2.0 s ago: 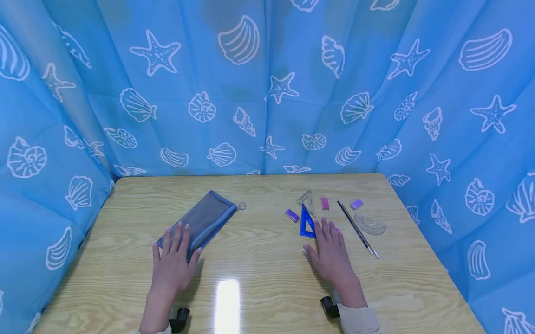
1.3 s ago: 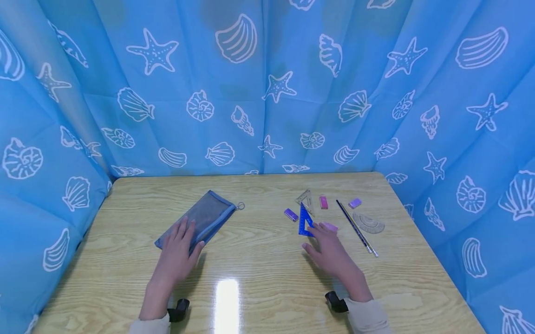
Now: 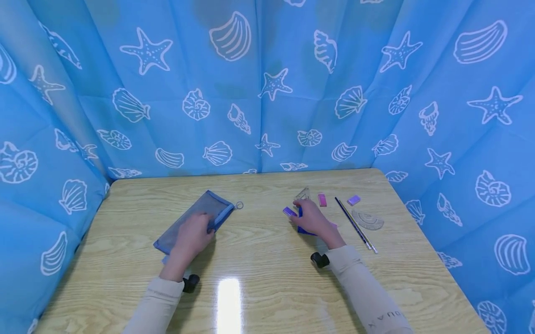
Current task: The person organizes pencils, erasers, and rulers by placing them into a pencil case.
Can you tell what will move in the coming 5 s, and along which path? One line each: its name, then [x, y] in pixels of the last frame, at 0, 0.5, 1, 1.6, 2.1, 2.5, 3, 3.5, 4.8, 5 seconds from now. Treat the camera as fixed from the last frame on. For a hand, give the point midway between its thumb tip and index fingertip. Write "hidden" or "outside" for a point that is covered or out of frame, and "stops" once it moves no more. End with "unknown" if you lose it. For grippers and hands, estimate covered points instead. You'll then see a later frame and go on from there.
blue mesh pencil case: [197, 224] [197, 224] [201, 224] [209, 223] [211, 225] [213, 224] [215, 223] stops
dark purple eraser: [289, 212] [290, 212] [289, 213] [289, 212] [289, 213] [287, 211] [284, 210] [281, 211] [261, 212] [259, 212]
left hand: [220, 224] [217, 223] [214, 215] [212, 210] [216, 213] stops
right hand: [295, 208] [293, 210] [291, 212] [292, 212] [291, 211] [289, 211] [288, 211] [283, 212] [265, 212] [263, 212]

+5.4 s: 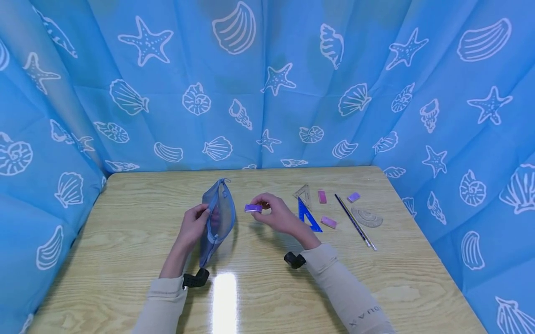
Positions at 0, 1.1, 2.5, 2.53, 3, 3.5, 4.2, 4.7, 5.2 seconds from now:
dark purple eraser: [253, 209] [240, 208] [231, 209] [231, 209] hidden hidden hidden hidden hidden
right hand: [257, 208] [244, 209] [236, 210] [236, 210] [238, 208] [250, 210] [277, 214] [295, 215] [303, 216]

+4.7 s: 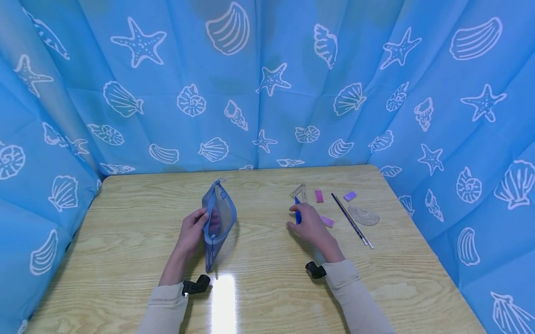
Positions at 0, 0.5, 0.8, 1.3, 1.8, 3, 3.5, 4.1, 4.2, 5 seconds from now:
blue triangle ruler: [299, 215] [300, 215] [301, 214] [295, 218] [294, 224] [295, 228] [295, 228] [297, 233] [298, 234] [295, 224]
right hand: [292, 214] [300, 216] [302, 215] [300, 217] [300, 218] [305, 231] [304, 231] [304, 227] [303, 227] [302, 219]

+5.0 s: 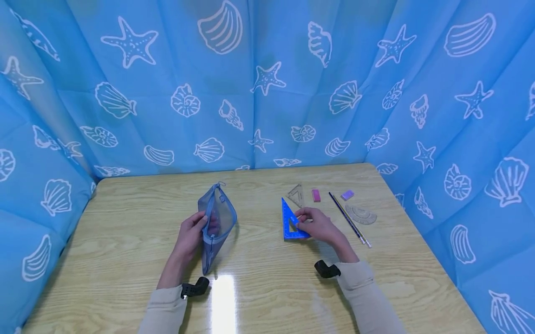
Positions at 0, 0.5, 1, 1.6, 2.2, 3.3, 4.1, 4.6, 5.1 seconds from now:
blue triangle ruler: [292, 224] [287, 223] [279, 221] [266, 217] [249, 215] [235, 215] [227, 224] [225, 219] [219, 219]
right hand: [299, 219] [294, 218] [287, 215] [274, 212] [257, 209] [244, 208] [236, 209] [246, 206] [282, 207]

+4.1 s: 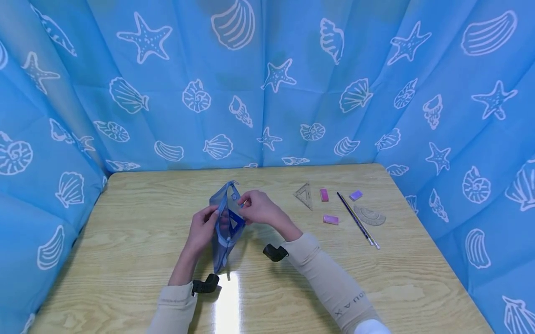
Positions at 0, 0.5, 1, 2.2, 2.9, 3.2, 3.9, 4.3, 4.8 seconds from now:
blue triangle ruler: [235, 221] [232, 216] [226, 215] [224, 216] [223, 216] [223, 218] [226, 220] stops
light pink eraser: [331, 220] [331, 220] [331, 220] [330, 221] [331, 220] [330, 220] [329, 220] [326, 217] [319, 215]
right hand: [244, 206] [254, 203] [290, 205] [328, 215] [333, 217] [331, 219] [329, 217] [326, 214] [319, 213]

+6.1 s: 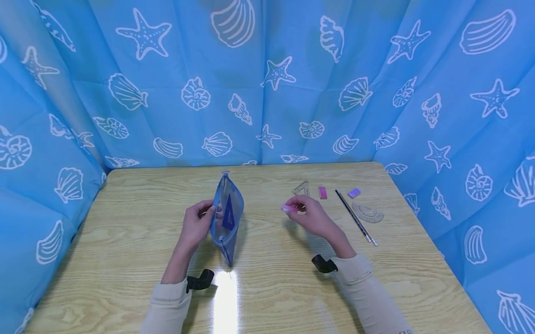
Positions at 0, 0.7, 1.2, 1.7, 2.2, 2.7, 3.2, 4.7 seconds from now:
light pink eraser: [288, 209] [286, 210] [276, 206] [260, 203] [248, 199] [242, 201] [240, 203] hidden
right hand: [289, 208] [288, 209] [278, 206] [261, 204] [252, 200] [247, 202] [246, 204] [238, 223]

